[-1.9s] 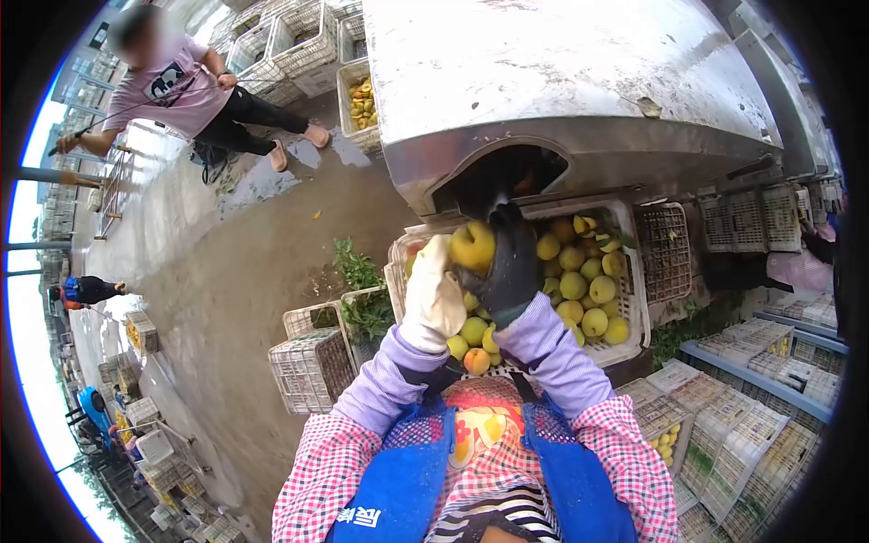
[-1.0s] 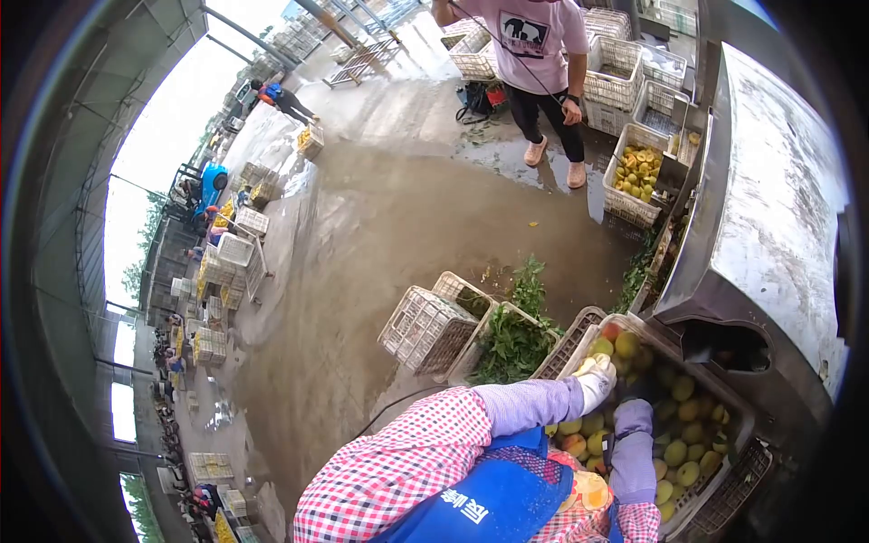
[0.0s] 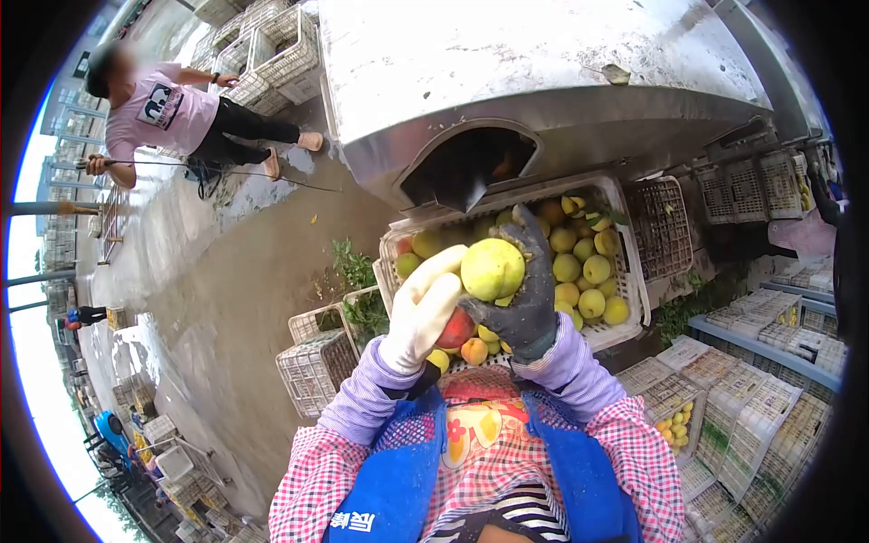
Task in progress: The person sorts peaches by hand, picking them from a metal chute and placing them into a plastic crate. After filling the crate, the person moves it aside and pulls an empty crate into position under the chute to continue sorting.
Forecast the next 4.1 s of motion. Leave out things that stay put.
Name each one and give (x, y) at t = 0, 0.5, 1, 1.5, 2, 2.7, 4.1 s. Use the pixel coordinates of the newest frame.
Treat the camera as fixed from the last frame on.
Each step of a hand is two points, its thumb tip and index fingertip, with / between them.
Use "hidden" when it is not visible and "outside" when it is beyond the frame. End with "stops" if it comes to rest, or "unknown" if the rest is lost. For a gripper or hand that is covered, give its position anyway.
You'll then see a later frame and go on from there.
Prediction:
red peach: (455, 327) (428, 299) (447, 270) (449, 162) (474, 200) (490, 268) (471, 214)
left hand: (451, 274)/(465, 252) (404, 260)/(422, 247) (416, 241)/(443, 230) (413, 253)/(413, 236) (476, 296)/(472, 278) (455, 289)/(448, 267) (426, 264)/(409, 230)
right hand: (457, 301)/(505, 226) (434, 197)/(463, 150) (431, 306)/(449, 239) (435, 172)/(457, 140) (490, 265)/(491, 247) (492, 296)/(490, 264) (454, 235)/(483, 187)

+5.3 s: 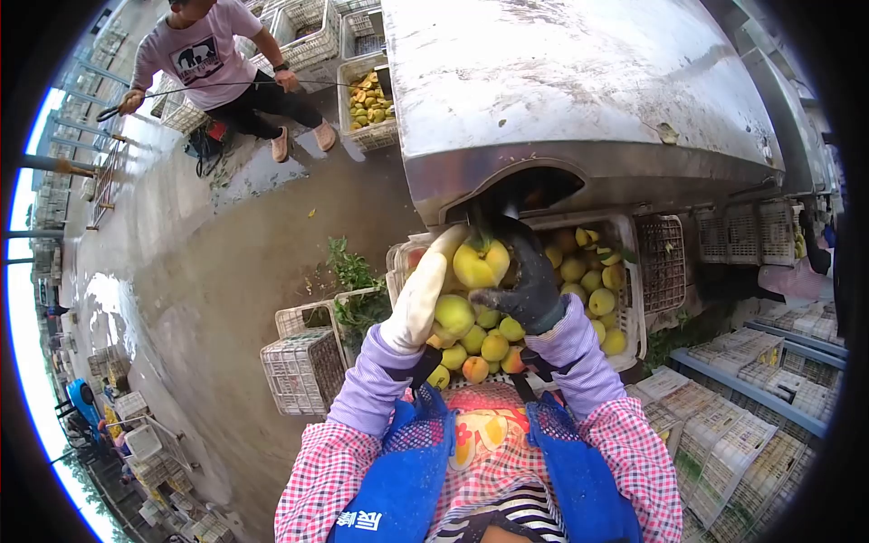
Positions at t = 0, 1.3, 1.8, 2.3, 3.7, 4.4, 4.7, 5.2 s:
yellow-green peach: hidden hidden hidden (476, 281) (490, 267) hidden hidden hidden
yellow-orange peach: hidden hidden hidden hidden (470, 303) (445, 306) (459, 294) hidden
left hand: (445, 262)/(458, 229) (460, 279)/(445, 247) (462, 269)/(447, 248) (482, 291)/(463, 261) (503, 299)/(477, 240) (429, 271)/(437, 243) (468, 282)/(455, 236) (444, 282)/(429, 260)
right hand: (469, 289)/(490, 227) (484, 285)/(488, 263) (490, 309)/(493, 280) (493, 324)/(526, 274) (474, 302)/(506, 243) (466, 200)/(495, 176) (455, 308)/(479, 253) (482, 210)/(508, 189)

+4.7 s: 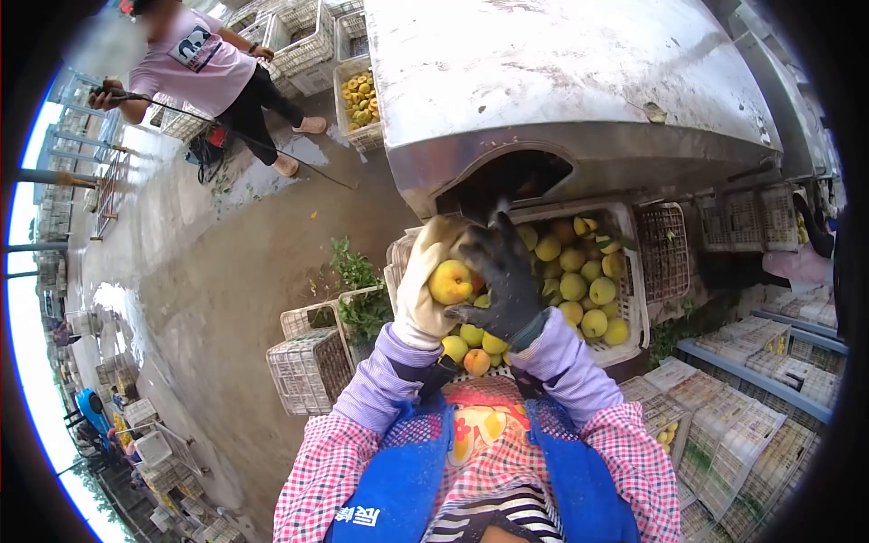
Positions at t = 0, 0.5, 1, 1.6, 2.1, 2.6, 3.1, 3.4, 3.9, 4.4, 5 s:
red-orange peach: (473, 277) (473, 277) (488, 281) (508, 287) (481, 180) hidden hidden hidden hidden hidden hidden
yellow-green peach: hidden hidden hidden hidden hidden hidden (513, 270) (499, 230) hidden hidden hidden
pale green peach: hidden hidden hidden hidden hidden hidden (483, 293) (475, 291) (469, 274) (481, 224) hidden
left hand: (460, 270)/(445, 224) (441, 275)/(427, 254) (468, 279)/(477, 244) (492, 274)/(498, 259) (440, 275)/(435, 255) (496, 317)/(494, 290) (488, 299)/(495, 278) (460, 281)/(472, 260) (453, 282)/(466, 247) (444, 237)/(457, 215) (498, 289)/(499, 282)
right hand: (448, 297)/(469, 241) (473, 200)/(497, 178) (476, 293)/(482, 268) (489, 311)/(514, 263) (465, 196)/(493, 162) (517, 280)/(516, 264) (498, 288)/(521, 250) (485, 241)/(518, 206) (459, 300)/(491, 239) (464, 235)/(492, 194) (596, 237)/(605, 223)

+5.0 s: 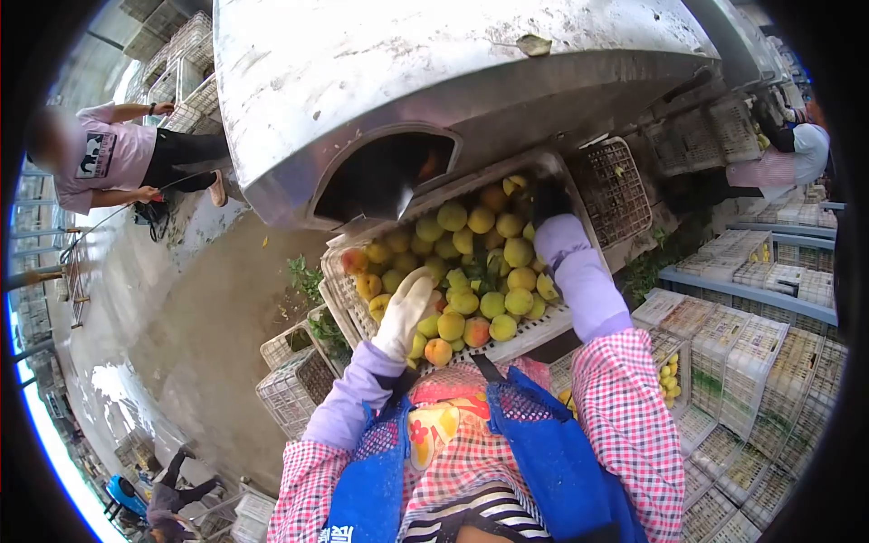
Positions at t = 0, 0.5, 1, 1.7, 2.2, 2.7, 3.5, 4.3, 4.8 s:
yellow peach with leaves: hidden hidden (475, 255) (384, 246) hidden hidden hidden hidden hidden
yellow-green peach: hidden hidden hidden (388, 317) (360, 294) (384, 243) hidden hidden hidden
green peach: hidden hidden hidden hidden hidden hidden hidden (362, 278) (383, 220)
left hand: (422, 281)/(429, 271) (465, 235)/(450, 201) (453, 263)/(460, 248) (350, 270)/(364, 232) (319, 263)/(344, 244) (360, 269)/(359, 232) (419, 275)/(423, 252) (333, 257)/(347, 238) (343, 260)/(368, 236)
right hand: (531, 195)/(538, 177) (532, 195)/(533, 179) (469, 265)/(473, 216) (373, 276)/(394, 198) (354, 201)/(374, 153) (367, 262)/(391, 206) (463, 247)/(456, 219) (354, 201)/(372, 156) (367, 242)/(394, 188)

